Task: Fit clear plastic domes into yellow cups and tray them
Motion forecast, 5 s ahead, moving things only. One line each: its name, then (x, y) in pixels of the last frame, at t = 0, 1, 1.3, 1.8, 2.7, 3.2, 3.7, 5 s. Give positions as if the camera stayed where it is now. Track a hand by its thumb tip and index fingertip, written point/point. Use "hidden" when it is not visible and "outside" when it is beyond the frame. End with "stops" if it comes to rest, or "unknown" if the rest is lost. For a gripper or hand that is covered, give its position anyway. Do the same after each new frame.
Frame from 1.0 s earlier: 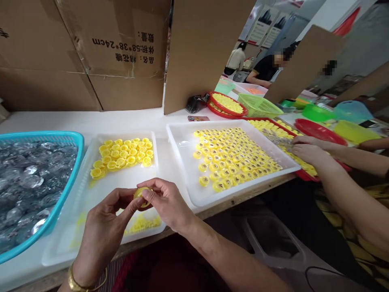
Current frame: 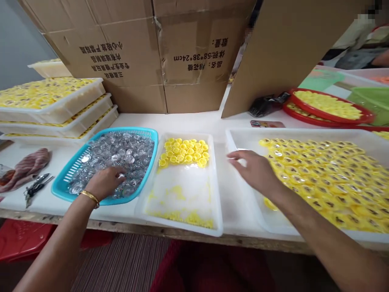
clear plastic dome: hidden (118, 171) (126, 171) hidden hidden hidden hidden (183, 184)
left hand: (126, 176)/(127, 174) (122, 174)/(123, 175) (135, 173)/(133, 174) (157, 181)/(156, 180) (172, 197)/(179, 195) (171, 192)/(180, 187) (170, 195)/(176, 194) (184, 189)/(185, 179)
right hand: (232, 160)/(229, 158) (189, 185)/(187, 180) (190, 190)/(185, 186) (187, 194)/(183, 187) (186, 191)/(183, 183) (183, 193)/(183, 185) (184, 189)/(186, 182) (190, 189)/(181, 178)

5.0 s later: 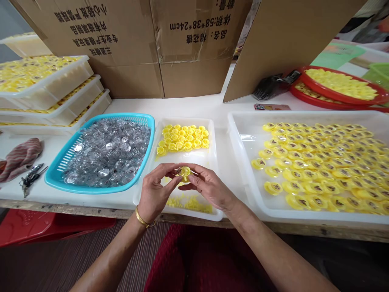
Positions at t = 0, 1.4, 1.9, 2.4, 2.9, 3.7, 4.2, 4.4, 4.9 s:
yellow plastic cup: (185, 173) (251, 151) (272, 160) (275, 167) (242, 172) (212, 177) (207, 175) stops
clear plastic dome: (181, 171) (244, 200) (238, 194) (233, 188) (227, 182) (198, 173) (195, 173) (199, 175) (204, 175)
left hand: (182, 176)/(183, 166) (237, 201)/(234, 203) (242, 200)/(240, 202) (242, 203)/(242, 206) (236, 191)/(231, 189) (199, 174)/(197, 168) (196, 172)/(194, 174) (199, 172)/(194, 179) (201, 169)/(196, 178)
right hand: (188, 176)/(179, 165) (258, 148)/(245, 136) (284, 158)/(274, 151) (293, 164)/(276, 159) (250, 169)/(238, 161) (220, 170)/(206, 167) (215, 171)/(202, 166) (212, 173)/(200, 167) (211, 171)/(199, 167)

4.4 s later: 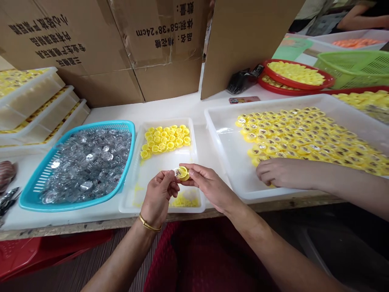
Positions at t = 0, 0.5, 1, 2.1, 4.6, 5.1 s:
yellow plastic cup: (183, 173) (183, 172) (185, 174) (241, 159) hidden hidden
left hand: (176, 169)/(174, 177) (179, 167)/(176, 175) (185, 170)/(179, 176) (201, 172)/(196, 165) unknown
right hand: (188, 168)/(178, 164) (186, 167)/(178, 164) (185, 170)/(180, 165) (242, 160)/(234, 154) (285, 146)/(275, 150) (265, 167)/(258, 166)

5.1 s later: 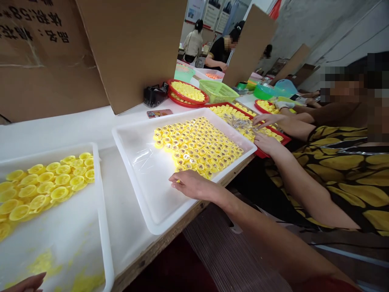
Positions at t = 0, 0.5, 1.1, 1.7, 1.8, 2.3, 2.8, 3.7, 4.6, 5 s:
yellow plastic cup: hidden hidden (54, 197) (48, 220) (48, 224) (74, 232) (58, 256) (40, 247) (42, 258) (37, 255)
right hand: (173, 184)/(170, 183) (49, 265)/(47, 261) (60, 201)/(55, 190) (49, 229)/(47, 216) (49, 231)/(46, 222) (82, 235)/(72, 231) (59, 264)/(57, 253) (38, 256)/(46, 242) (46, 264)/(41, 254) (38, 264)/(37, 249)

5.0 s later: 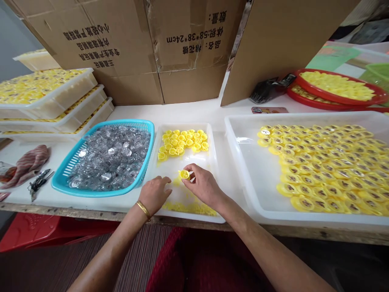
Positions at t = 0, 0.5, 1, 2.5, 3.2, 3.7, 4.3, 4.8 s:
yellow plastic cup: (184, 174) (186, 172) (185, 173) (184, 174) (183, 175) (185, 171) (192, 169) (192, 170)
clear plastic dome: hidden hidden hidden hidden (140, 153) (129, 151) (188, 168) (189, 169)
left hand: (168, 188)/(170, 183) (176, 188)/(178, 191) (178, 175)/(181, 176) (137, 160)/(139, 157) (139, 156)/(142, 154) (128, 151)/(130, 153) (187, 174)/(189, 170) (191, 173)/(190, 162)

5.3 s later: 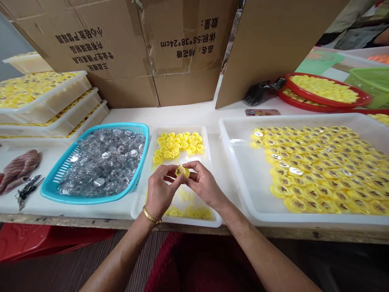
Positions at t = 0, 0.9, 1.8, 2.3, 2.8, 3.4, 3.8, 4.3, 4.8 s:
yellow plastic cup: (183, 172) (185, 172) (188, 170) (189, 170) (189, 170) (186, 176) (203, 167) (250, 150) (250, 158)
clear plastic dome: (181, 171) (184, 171) (188, 169) (189, 169) (189, 169) (187, 175) (203, 165) (251, 149) (250, 157)
left hand: (182, 174)/(180, 169) (185, 174)/(183, 168) (184, 176)/(187, 167) (190, 175)/(187, 165) (190, 173)/(187, 178) (189, 177)/(183, 182) (177, 174)/(180, 176) (177, 183)/(178, 182) (176, 185)/(177, 185)
right hand: (180, 177)/(183, 168) (183, 175)/(185, 166) (185, 174)/(189, 157) (190, 169)/(193, 157) (191, 172)/(191, 158) (188, 168)/(180, 164) (205, 157)/(202, 160) (245, 145)/(242, 147) (252, 153)/(252, 149)

